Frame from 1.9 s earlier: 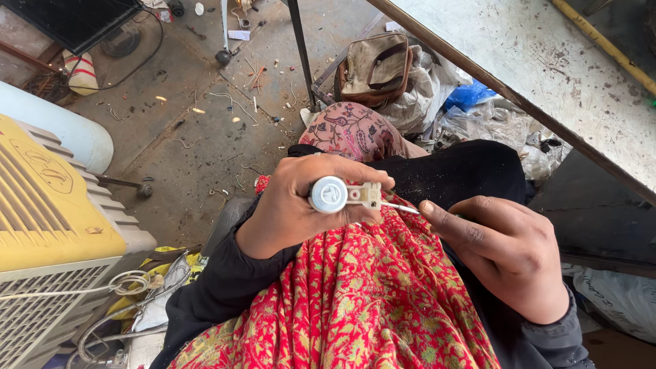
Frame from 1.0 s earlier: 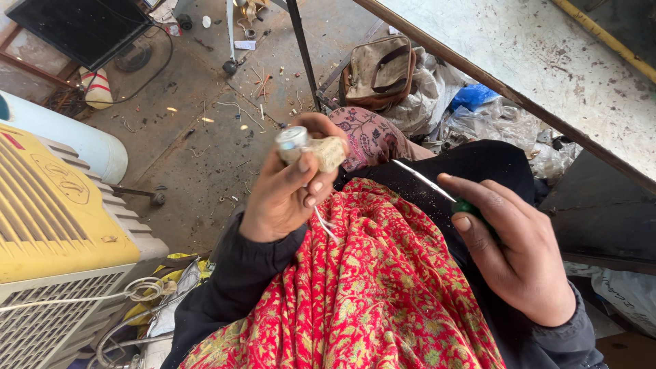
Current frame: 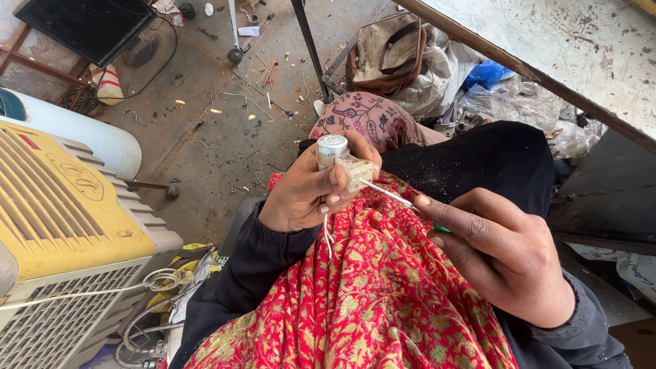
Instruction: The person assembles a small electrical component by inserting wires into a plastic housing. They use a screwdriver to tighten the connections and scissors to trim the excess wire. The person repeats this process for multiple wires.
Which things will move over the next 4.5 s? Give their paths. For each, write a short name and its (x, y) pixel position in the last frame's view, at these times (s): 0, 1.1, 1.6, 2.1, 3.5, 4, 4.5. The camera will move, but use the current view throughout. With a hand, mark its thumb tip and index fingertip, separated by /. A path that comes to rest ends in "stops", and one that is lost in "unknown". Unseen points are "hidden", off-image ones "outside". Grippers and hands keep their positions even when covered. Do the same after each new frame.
silver cylindrical starter in beige plastic holder with white wires: (343, 163) (340, 169) (344, 170) (343, 160) (340, 160) (363, 161) (331, 160)
small green-handled screwdriver: (418, 210) (408, 205) (422, 203) hidden hidden hidden (437, 216)
left hand: (335, 170)/(364, 158) (356, 189)/(353, 161) (363, 191)/(357, 161) (361, 179)/(359, 151) (358, 181)/(356, 151) (378, 182)/(377, 152) (346, 188)/(351, 141)
right hand: (442, 240)/(425, 198) (443, 247)/(421, 197) (461, 239)/(438, 199) (603, 266)/(607, 219) (515, 236)/(514, 192) (515, 234)/(515, 185) (451, 240)/(436, 192)

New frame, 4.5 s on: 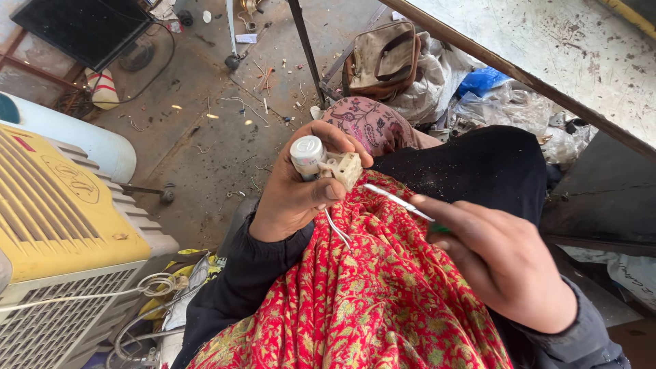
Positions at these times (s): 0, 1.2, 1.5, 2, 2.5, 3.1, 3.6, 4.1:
silver cylindrical starter in beige plastic holder with white wires: (324, 164) (340, 186) (335, 185) (320, 169) (322, 152) (332, 170) (337, 176) (331, 185)
small green-handled screwdriver: (427, 219) (422, 213) (423, 212) (434, 213) (435, 210) (421, 225) (424, 235) (423, 237)
left hand: (338, 191)/(343, 146) (363, 183)/(363, 175) (359, 181)/(361, 175) (331, 159)/(334, 159) (338, 168)/(334, 128) (325, 182)/(347, 157) (335, 200)/(353, 165) (353, 220)/(361, 177)
right hand: (441, 243)/(426, 195) (430, 235)/(418, 195) (430, 238)/(419, 197) (431, 236)/(425, 190) (443, 224)/(434, 197) (439, 250)/(425, 211) (437, 250)/(417, 218) (442, 243)/(414, 224)

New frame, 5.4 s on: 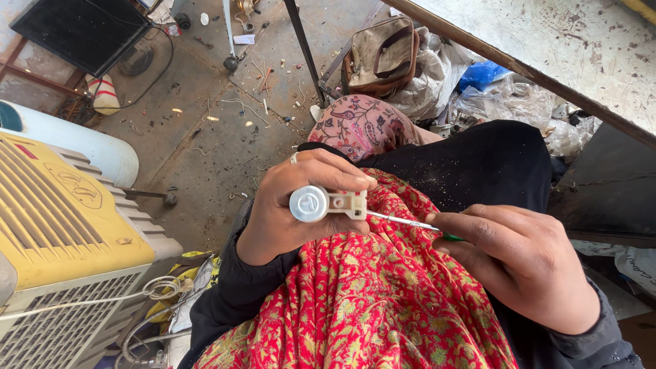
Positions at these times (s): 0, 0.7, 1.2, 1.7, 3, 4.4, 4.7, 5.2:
silver cylindrical starter in beige plastic holder with white wires: (326, 204) (340, 227) (360, 189) (391, 190) (408, 216) (406, 228) (377, 227) (363, 219)
small green-handled screwdriver: (438, 230) (442, 226) (469, 261) (456, 247) (491, 271) (500, 262) (472, 236) (449, 213)
left hand: (366, 233)/(356, 188) (371, 239)/(372, 209) (355, 218)/(385, 181) (392, 224)/(414, 189) (428, 264)/(451, 213) (436, 260)/(453, 217) (413, 242)/(417, 206) (396, 214)/(393, 190)
right hand: (446, 254)/(441, 216) (467, 249)/(451, 220) (471, 281)/(461, 236) (476, 285)/(469, 238) (510, 306)/(504, 261) (506, 288)/(506, 246) (482, 253)/(481, 220) (464, 230)/(455, 197)

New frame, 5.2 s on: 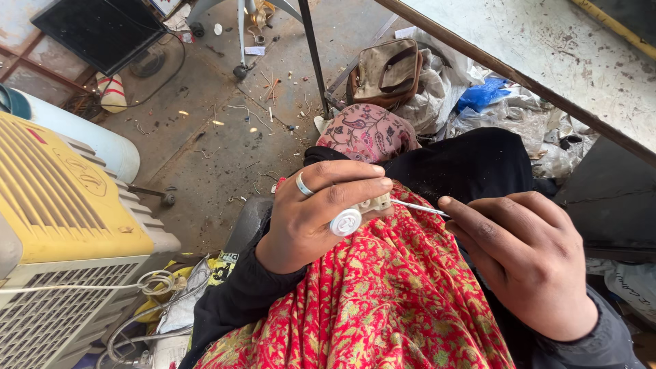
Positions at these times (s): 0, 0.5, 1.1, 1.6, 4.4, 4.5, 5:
silver cylindrical starter in beige plastic holder with white wires: (358, 213) (356, 205) (358, 217) (353, 181) (380, 173) (394, 186) (377, 178)
small green-handled screwdriver: (442, 213) (435, 206) (450, 224) (458, 232) outside stops
orange-handled scissors: hidden hidden hidden hidden outside (630, 238) (410, 173)
left hand: (390, 211)/(387, 185) (388, 200)/(379, 173) (396, 231)/(389, 193) (337, 183)/(374, 177) (394, 165)/(400, 148) (411, 192)/(420, 146) (373, 153)/(378, 153)
right hand: (456, 231)/(447, 198) (443, 231)/(439, 194) (467, 251)/(450, 213) (466, 256)/(451, 220) outside outside (475, 214)/(480, 168)

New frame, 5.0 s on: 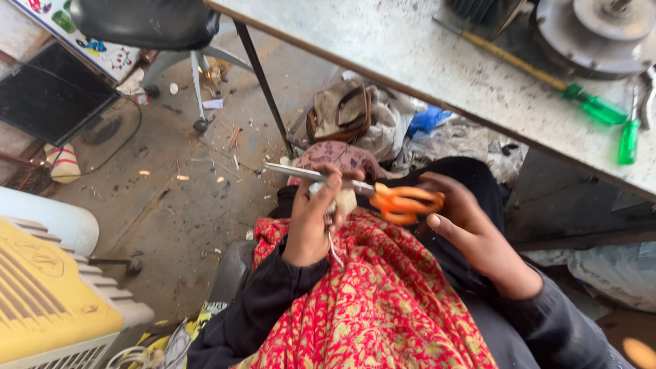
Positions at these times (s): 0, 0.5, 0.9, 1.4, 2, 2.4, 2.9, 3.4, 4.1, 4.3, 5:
silver cylindrical starter in beige plastic holder with white wires: (338, 200) (335, 210) (336, 209) (303, 181) (289, 185) (294, 180) (289, 177) (284, 181) (370, 269) (360, 256) (332, 182)
orange-handled scissors: (367, 191) (361, 203) (363, 194) (385, 204) (394, 254) (394, 253) (395, 250) (394, 261) (395, 238) (403, 232) (393, 218)
left hand: (330, 177)/(336, 177) (320, 183)/(332, 181) (316, 182)/(329, 186) (273, 167)/(314, 164) (265, 179)/(291, 151) (264, 180)/(274, 154) (297, 191)/(266, 153) (303, 195)/(277, 177) (379, 211)/(410, 228) (373, 225)/(387, 246) (318, 176)/(343, 173)
right hand: (430, 218)/(427, 177) (390, 235)/(394, 202) (388, 230)/(394, 204) (410, 258)/(402, 238) (438, 306)/(410, 293) (439, 292)/(410, 287) (444, 285)/(409, 286) (447, 294)/(413, 302) (420, 286)/(409, 267) (425, 275)/(413, 262) (418, 257)/(418, 233)

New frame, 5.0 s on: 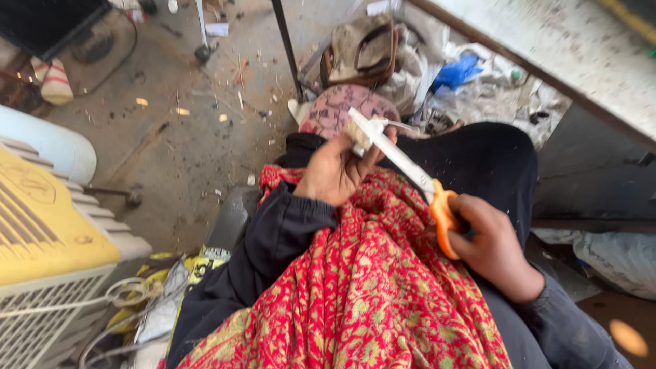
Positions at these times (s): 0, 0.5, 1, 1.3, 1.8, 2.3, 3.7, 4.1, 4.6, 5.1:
silver cylindrical starter in beige plastic holder with white wires: (363, 136) (360, 152) (380, 168) (385, 171) (389, 174) (387, 177) (318, 154) (318, 153) (320, 150) (328, 141)
orange-handled scissors: (424, 184) (441, 183) (439, 192) (436, 192) (437, 197) (441, 195) (416, 222) (425, 216) (427, 209) (431, 203)
left hand: (348, 128)/(377, 128) (348, 130)/(386, 120) (374, 154)/(392, 143) (379, 152)/(403, 147) (381, 155)/(398, 151) (380, 158)/(398, 151) (290, 129)/(322, 129) (289, 132)/(320, 128) (291, 135)/(323, 127) (306, 136)/(331, 132)
right hand: (446, 228)/(450, 203) (457, 223)/(467, 198) (448, 227)/(471, 194) (443, 230)/(466, 193) (441, 231)/(464, 214) (449, 230)/(474, 193) (422, 281)/(442, 238) (455, 256)/(461, 229) (450, 251)/(463, 225) (454, 250)/(469, 222)

